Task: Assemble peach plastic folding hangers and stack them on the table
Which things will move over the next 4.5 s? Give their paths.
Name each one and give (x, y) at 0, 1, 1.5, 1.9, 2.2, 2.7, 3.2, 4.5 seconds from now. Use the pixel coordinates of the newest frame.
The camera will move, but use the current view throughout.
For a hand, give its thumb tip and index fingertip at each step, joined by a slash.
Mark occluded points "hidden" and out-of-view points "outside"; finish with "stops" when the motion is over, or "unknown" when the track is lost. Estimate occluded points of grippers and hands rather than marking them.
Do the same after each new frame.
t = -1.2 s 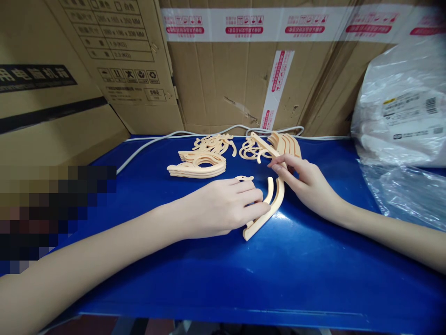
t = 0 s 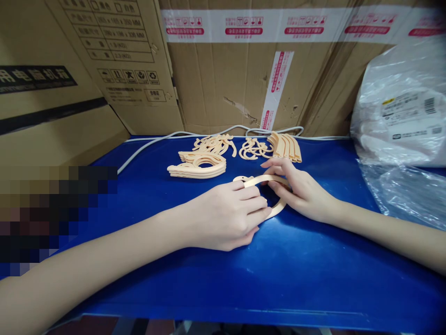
peach folding hanger: (272, 194) (274, 212) (276, 210) (274, 211) (260, 211) (258, 210) (240, 196) (247, 197)
peach S-shaped hanger clip: (242, 179) (248, 181) (250, 183) (283, 160) (301, 171) (273, 172) (263, 177) (274, 160)
left hand: (260, 226)/(273, 214) (266, 233)/(264, 223) (264, 232)/(278, 223) (249, 214)/(262, 217) (248, 200)/(254, 204) (259, 215)/(252, 195) (227, 185)/(228, 189) (258, 207)/(252, 198)
right hand: (273, 186)/(262, 171) (262, 184)/(260, 182) (262, 184)/(258, 186) (305, 142)/(299, 146) (307, 141)/(302, 149) (266, 179)/(268, 181) (265, 180)/(269, 190) (269, 173)/(270, 177)

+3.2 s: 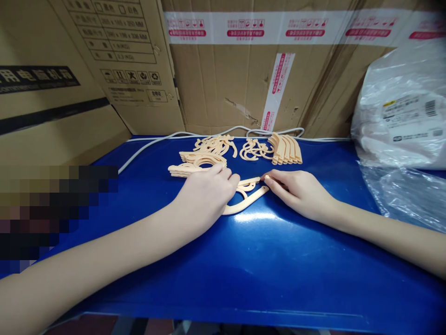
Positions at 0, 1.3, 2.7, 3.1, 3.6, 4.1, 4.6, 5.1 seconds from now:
peach folding hanger: (240, 196) (248, 198) (250, 187) stops
peach S-shaped hanger clip: (263, 178) (275, 161) hidden (275, 181) (276, 181) (273, 182) (274, 181) hidden
left hand: (228, 186)/(229, 190) (258, 208)/(253, 199) (254, 194)/(254, 194) (254, 195)/(255, 191) (254, 194)/(256, 191) (255, 196)/(256, 193) (256, 195)/(257, 194) (254, 196)/(259, 191)
right hand: (265, 181)/(270, 191) (270, 174)/(271, 178) (266, 183)/(269, 191) (265, 186)/(265, 189) (264, 188)/(265, 188) (264, 187)/(262, 187) (266, 186)/(265, 190) (268, 190)/(264, 189)

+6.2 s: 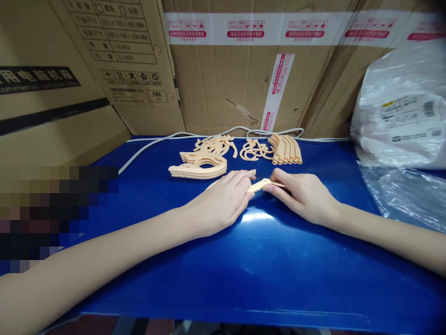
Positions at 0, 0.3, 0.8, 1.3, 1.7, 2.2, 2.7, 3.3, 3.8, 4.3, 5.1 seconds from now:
peach folding hanger: (252, 188) (251, 188) (251, 189) (252, 190) (252, 190) (253, 191) (254, 194) (251, 218) (251, 212) (254, 215) (253, 209)
peach S-shaped hanger clip: (277, 184) (277, 184) (278, 181) (276, 186) (277, 189) (279, 193) (283, 196) (298, 223) (299, 207) (273, 212) (274, 208)
left hand: (254, 194)/(259, 181) (254, 195)/(256, 189) (254, 196)/(254, 190) (253, 197)/(257, 191) (252, 198)/(261, 188) (253, 196)/(259, 187) (255, 201)/(262, 196) (245, 201)/(260, 199) (253, 195)/(260, 189) (255, 196)/(260, 189) (256, 201)/(261, 195)
right hand: (266, 188)/(277, 192) (265, 188)/(277, 189) (265, 187)/(274, 183) (266, 191)/(273, 194) (266, 190)/(271, 193) (267, 193)/(264, 188) (269, 197)/(269, 195) (279, 240)/(279, 220) (275, 225)/(268, 201) (276, 235)/(267, 213) (271, 223)/(262, 216)

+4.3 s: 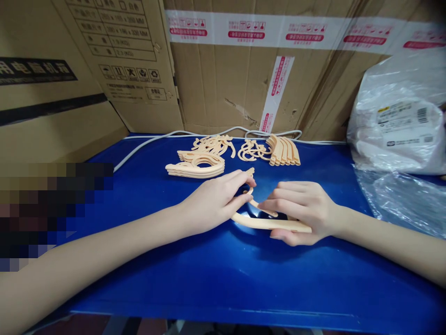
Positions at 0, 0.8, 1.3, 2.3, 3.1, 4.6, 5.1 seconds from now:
peach folding hanger: (249, 215) (249, 209) (251, 207) (255, 202) (268, 208) (200, 159) (199, 160)
peach S-shaped hanger clip: (268, 212) (269, 209) (270, 207) (265, 199) (272, 197) hidden hidden
left hand: (252, 196)/(257, 189) (252, 201)/(257, 196) (254, 202)/(261, 193) (241, 190)/(263, 183) (260, 225)/(259, 178) (197, 169)/(206, 137) (198, 171)/(206, 139)
right hand: (271, 235)/(262, 213) (267, 223)/(258, 216) (270, 215)/(261, 213) (267, 190)/(265, 186) (274, 188)/(263, 181) (262, 193)/(254, 188) (261, 193)/(252, 188)

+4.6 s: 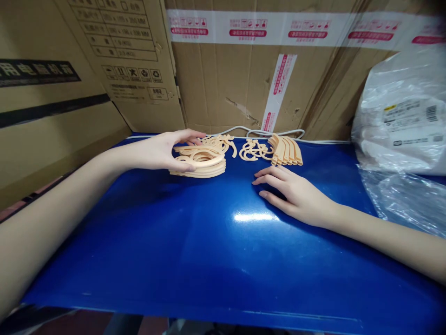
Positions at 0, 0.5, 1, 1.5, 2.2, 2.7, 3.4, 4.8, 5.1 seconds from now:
left hand: (197, 169)/(206, 137) (198, 170)/(207, 139) (199, 170)/(208, 139) (199, 170)/(208, 140) (199, 169)/(207, 142) (198, 170)/(207, 142) (196, 165)/(188, 150) (166, 169)/(170, 170) (193, 141)/(198, 133)

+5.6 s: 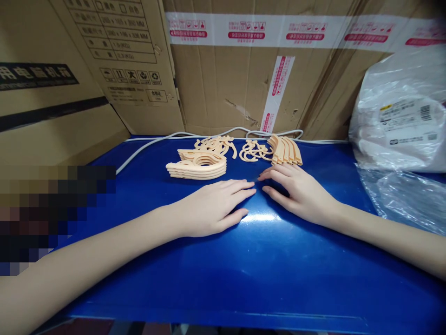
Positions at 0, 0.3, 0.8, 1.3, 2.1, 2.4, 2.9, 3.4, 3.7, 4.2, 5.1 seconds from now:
pair of peach hanger arms: (296, 150) (296, 150) (294, 149) (297, 149) (274, 197) (275, 200) (277, 200) (274, 201) stops
peach hanger hook: hidden hidden hidden hidden hidden hidden hidden hidden (244, 150) (266, 175) (273, 180)
left hand: (247, 212)/(257, 193) (248, 212)/(256, 193) (249, 212)/(257, 193) (249, 210)/(257, 195) (257, 197)/(249, 193) (252, 199)/(246, 197) (256, 199)/(248, 197) (253, 199)/(247, 197) (252, 199)/(246, 197) (251, 202)/(244, 198) (249, 202)/(242, 199)
right hand: (266, 189)/(259, 184) (289, 142)/(290, 140) (287, 141)/(292, 139) (290, 141)/(297, 138) (274, 205)/(268, 198) (273, 194)/(265, 181) (259, 146)/(262, 148) (243, 156)/(254, 156) (243, 157)/(251, 160) (271, 189)/(275, 189) (280, 194)/(285, 197)

